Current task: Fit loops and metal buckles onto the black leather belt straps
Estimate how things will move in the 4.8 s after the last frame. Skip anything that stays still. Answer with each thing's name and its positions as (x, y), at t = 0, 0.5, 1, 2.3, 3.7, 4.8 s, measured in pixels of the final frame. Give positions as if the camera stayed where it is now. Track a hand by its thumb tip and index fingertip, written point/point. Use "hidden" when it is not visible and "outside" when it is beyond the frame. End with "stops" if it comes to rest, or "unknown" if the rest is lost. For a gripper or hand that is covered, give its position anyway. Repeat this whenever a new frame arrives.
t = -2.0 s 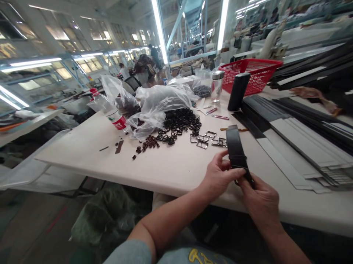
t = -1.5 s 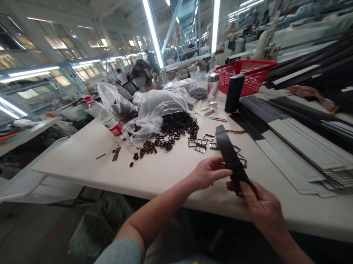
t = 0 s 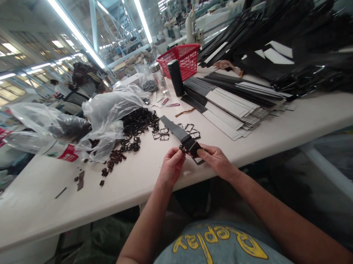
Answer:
black leather strap with buckle: (184, 137) (183, 139) (184, 138) (183, 137) (175, 145) (206, 112)
small black keeper loop: (183, 148) (185, 151) (186, 154) (187, 153) (186, 151) (226, 120)
left hand: (183, 151)/(181, 152) (187, 152)/(183, 148) (183, 153)/(186, 150) (191, 157)/(188, 155) (181, 143)/(187, 142) (187, 156)/(185, 145)
right hand: (196, 150)/(189, 153) (198, 150)/(192, 156) (197, 150)/(192, 154) (190, 156)/(190, 163) (190, 155)/(190, 160) (236, 115)/(226, 128)

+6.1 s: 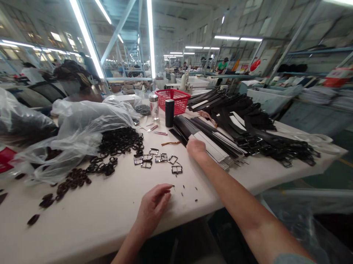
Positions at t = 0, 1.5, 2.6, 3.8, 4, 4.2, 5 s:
black leather belt strap: (185, 133) (172, 223) (203, 187) (201, 185) (184, 189) (180, 196) (180, 217)
small black keeper loop: hidden hidden hidden (148, 167) (165, 190) (171, 209) (168, 233)
left hand: (169, 194)/(172, 189) (163, 210)/(161, 202) (144, 166)/(144, 167) (148, 166)/(145, 170) (163, 193)/(160, 194) (168, 208)/(167, 210) (167, 239)/(167, 232)
right hand: (184, 147)/(188, 145) (171, 224)/(172, 221) (201, 187)/(201, 187) (195, 188)/(196, 185) (177, 198)/(177, 185) (172, 203)/(173, 201) (173, 237)/(173, 228)

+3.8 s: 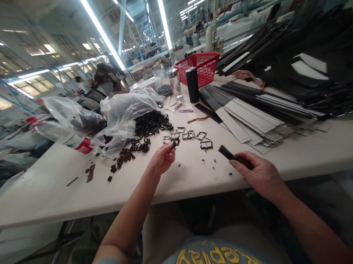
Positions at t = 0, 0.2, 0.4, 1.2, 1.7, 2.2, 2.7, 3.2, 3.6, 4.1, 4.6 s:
black leather belt strap: (237, 159) (215, 163) (210, 169) (211, 187) (212, 202) (203, 187) (204, 189) (210, 190) (211, 191) (215, 193) (220, 192)
small black keeper loop: (175, 144) (194, 163) (201, 180) (199, 198) (199, 205) (196, 192) (198, 194) (200, 196) (201, 194) (205, 199) (207, 197)
left hand: (175, 142)/(173, 147) (191, 166)/(190, 167) (198, 178)/(198, 181) (198, 202)/(199, 198) (195, 204)/(197, 199) (192, 191)/(192, 187) (198, 196)/(201, 192) (198, 196)/(200, 194) (202, 197)/(197, 191) (210, 207)/(204, 206) (210, 203)/(206, 202)
right hand: (229, 162)/(231, 159) (207, 171)/(206, 159) (201, 174)/(203, 173) (204, 202)/(205, 195) (202, 208)/(201, 201) (202, 190)/(208, 198) (207, 192)/(209, 198) (204, 198)/(205, 197) (206, 197)/(205, 189) (212, 197)/(207, 190) (215, 197)/(216, 196)

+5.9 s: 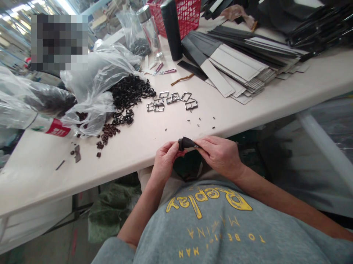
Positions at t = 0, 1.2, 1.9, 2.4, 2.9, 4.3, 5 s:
black leather belt strap: (190, 144) (192, 147) (211, 134) (215, 132) (212, 133) (192, 137) (189, 138)
small black keeper loop: (181, 144) (196, 148) (217, 135) (220, 134) (219, 134) hidden hidden
rectangular metal buckle: (191, 105) (191, 105) (191, 105) (191, 108) (184, 117) (189, 137) (190, 139)
left hand: (179, 142)/(181, 145) (183, 144)/(182, 143) (187, 117)/(190, 116) (190, 105)/(189, 109) (182, 108)/(181, 112) (189, 137)/(182, 129) (188, 138)/(182, 133)
right hand: (197, 146)/(192, 143) (198, 151)/(199, 154) (210, 136)/(208, 130) (212, 137)/(211, 133) (213, 134)/(214, 134) (194, 144)/(193, 148) (192, 143)/(198, 151)

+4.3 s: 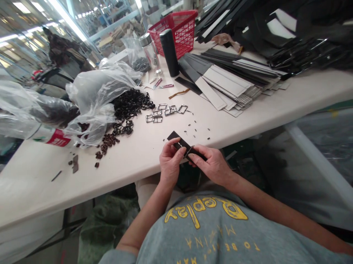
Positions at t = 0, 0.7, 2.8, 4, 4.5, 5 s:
black leather belt strap: (188, 148) (185, 149) (207, 167) (190, 118) (195, 107) (191, 110)
small black keeper loop: hidden hidden hidden (188, 110) (192, 103) (188, 106)
rectangular metal buckle: (185, 147) (186, 149) hidden (196, 144) (196, 141) (197, 139)
left hand: (185, 148)/(179, 140) (184, 148)/(179, 144) (197, 175)/(203, 171) (199, 143)/(199, 144) (147, 133)/(150, 132) (132, 121)/(132, 122)

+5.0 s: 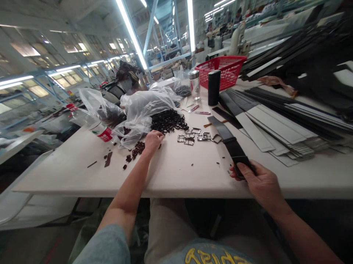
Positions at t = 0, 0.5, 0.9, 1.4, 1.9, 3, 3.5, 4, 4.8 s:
black leather belt strap: (232, 145) (225, 147) (223, 146) (220, 147) (229, 147) (205, 144) (213, 146) (221, 146) (275, 132)
small black keeper loop: (229, 140) (223, 145) (222, 146) (220, 148) (228, 145) hidden hidden hidden hidden
small black keeper loop: (161, 138) (220, 157) (226, 162) (230, 164) (232, 163) (234, 164) hidden hidden (292, 150)
left hand: (165, 137)/(165, 138) (219, 155)/(214, 158) (228, 161)/(222, 158) (232, 168)/(232, 163) (234, 172)/(237, 163) (229, 157)/(234, 158) (242, 161)/(239, 159) (229, 153)/(239, 152) (232, 169)/(231, 162)
right hand: (235, 161)/(234, 166) (232, 163)/(233, 171) (228, 166)/(231, 173) (229, 169)/(231, 175) (236, 167)/(233, 169) (229, 168)/(226, 168) (232, 168)/(225, 154) (232, 165)/(231, 167) (292, 156)/(289, 160)

